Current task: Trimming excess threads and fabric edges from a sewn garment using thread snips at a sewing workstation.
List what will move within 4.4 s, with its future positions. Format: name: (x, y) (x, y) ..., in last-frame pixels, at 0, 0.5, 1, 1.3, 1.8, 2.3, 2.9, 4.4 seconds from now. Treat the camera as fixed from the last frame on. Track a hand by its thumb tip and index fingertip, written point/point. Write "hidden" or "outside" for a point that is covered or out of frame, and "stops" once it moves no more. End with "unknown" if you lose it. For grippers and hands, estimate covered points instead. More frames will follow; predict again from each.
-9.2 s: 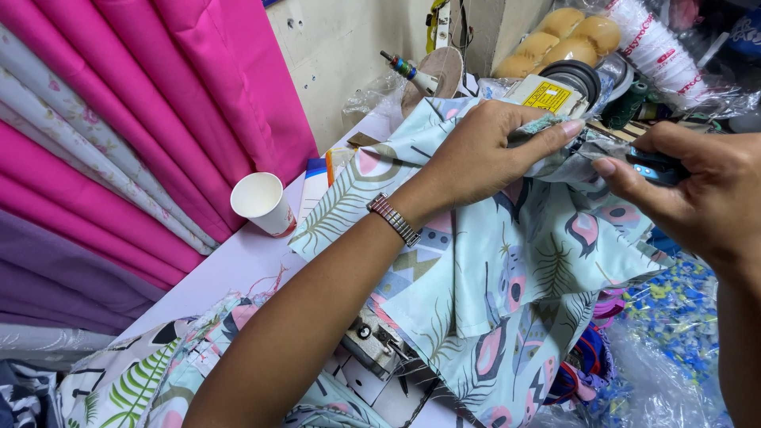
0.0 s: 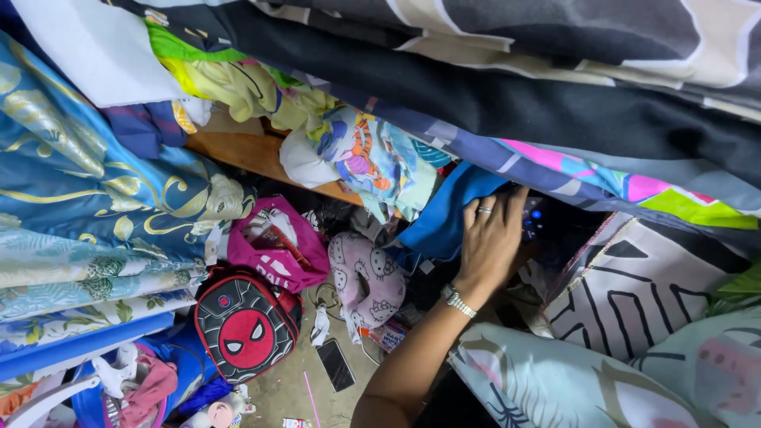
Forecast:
mint feather-print fabric with zipper: hidden hidden (740, 360) outside outside outside outside outside
left hand: (513, 215)/(522, 185) (528, 234)/(505, 184) (476, 211)/(492, 198) (540, 257)/(529, 250) outside outside outside outside

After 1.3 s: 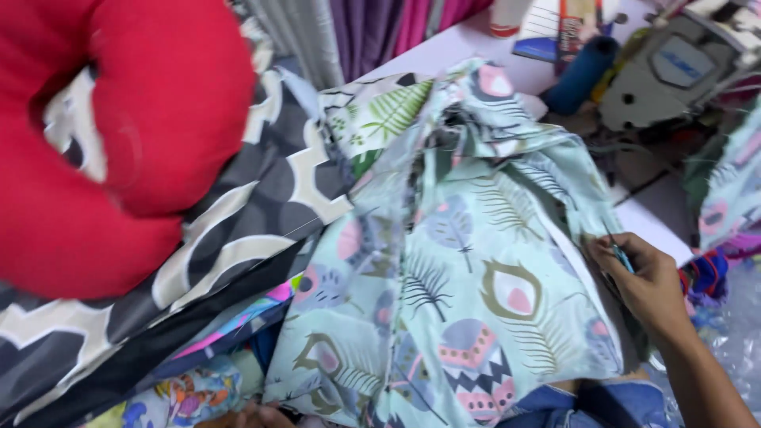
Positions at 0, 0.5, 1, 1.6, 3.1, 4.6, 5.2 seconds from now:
blue-handled thread snips: (620, 254) (661, 275) (643, 286) (636, 287) (611, 307) stops
mint feather-print fabric with zipper: (464, 262) (485, 231) (512, 237) (523, 206) (529, 198) (518, 197) (518, 195)
left hand: (281, 371)/(282, 368) (537, 275)/(554, 267) (554, 234)/(580, 214) (575, 232)/(587, 217) (593, 249)/(609, 232) (593, 255)/(605, 227) (602, 248)/(606, 224)
right hand: (596, 248)/(597, 247) (636, 273)/(649, 259) (634, 290)/(625, 257) (634, 288)/(625, 281) (606, 310)/(625, 319) (603, 306)/(626, 318) (601, 305)/(625, 318)

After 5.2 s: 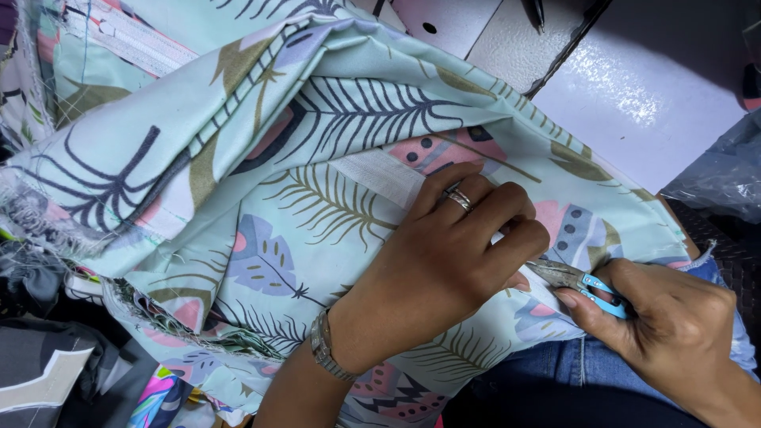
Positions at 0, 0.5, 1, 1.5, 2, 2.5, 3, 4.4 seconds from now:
blue-handled thread snips: (583, 284) (577, 285) (583, 285) (577, 286) (576, 285) (567, 282) (569, 281) (579, 287)
mint feather-print fabric with zipper: (357, 214) (349, 213) (346, 215) (343, 212) (341, 212) (335, 212) stops
left hand: (536, 254)/(518, 244) (516, 217)/(512, 245) (516, 283)/(507, 231) (511, 250)/(495, 229) (511, 264)/(489, 227) (511, 248)/(484, 227) (508, 268)/(481, 226) (501, 281)/(465, 213)
right hand: (568, 294)/(612, 297) (561, 296)/(611, 300) (567, 293)/(608, 298) (561, 297)/(604, 298) (560, 295)/(605, 303) (546, 292)/(601, 302) (549, 289)/(598, 294) (564, 296)/(607, 304)

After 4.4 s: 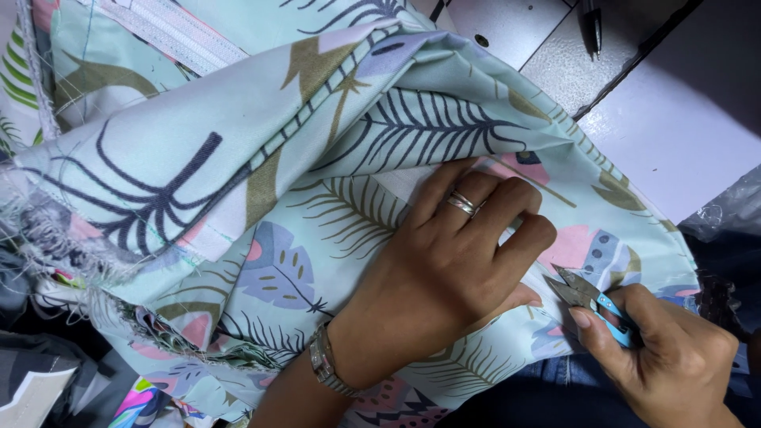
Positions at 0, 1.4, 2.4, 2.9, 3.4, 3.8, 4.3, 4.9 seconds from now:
blue-handled thread snips: (594, 303) (590, 296) (623, 271) (589, 279) (579, 284) (574, 281) (571, 281) (576, 285)
mint feather-print fabric with zipper: (371, 224) (367, 224) (358, 247) (372, 238) (375, 234) (377, 228) (373, 226) (369, 221)
left hand: (539, 300)/(528, 235) (530, 280)/(516, 236) (453, 168)/(483, 146) (473, 219)/(483, 224) (491, 204)/(495, 253) (483, 202)/(494, 248) (489, 202)/(491, 244) (490, 201)/(485, 243)
right hand: (581, 312)/(620, 321) (581, 303)/(608, 311) (619, 289)/(632, 283) (582, 296)/(614, 260) (567, 305)/(605, 268) (562, 304)/(595, 265) (561, 302)/(598, 278) (565, 306)/(604, 282)

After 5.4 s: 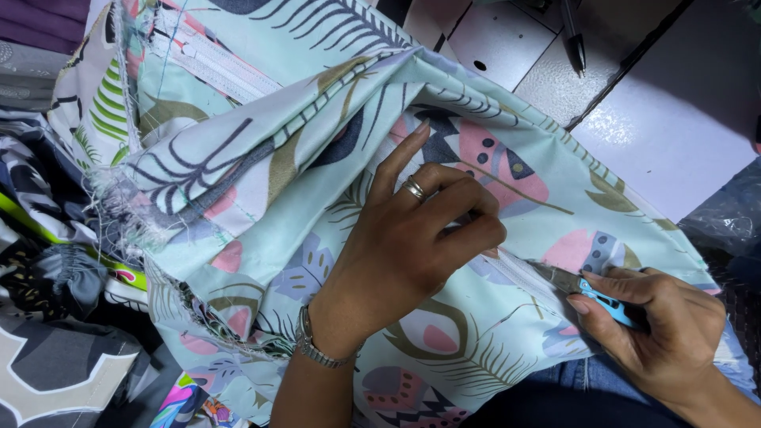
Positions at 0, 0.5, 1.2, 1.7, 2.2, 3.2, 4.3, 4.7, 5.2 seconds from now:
blue-handled thread snips: (585, 290) (571, 287) (579, 286) (586, 296) (572, 283) (571, 279) (564, 276) stops
left hand: (484, 205)/(479, 239) (484, 205)/(477, 239) (481, 204)/(477, 237) (474, 204)/(476, 238) (475, 205)/(475, 238) (450, 200)/(462, 231) (446, 200)/(458, 235) (451, 200)/(458, 235) (453, 200)/(460, 235)
right hand: (576, 302)/(607, 285) (563, 307)/(598, 280) (573, 303)/(603, 278) (581, 316)/(606, 286) (567, 298)/(590, 273) (564, 291)/(590, 269) stops

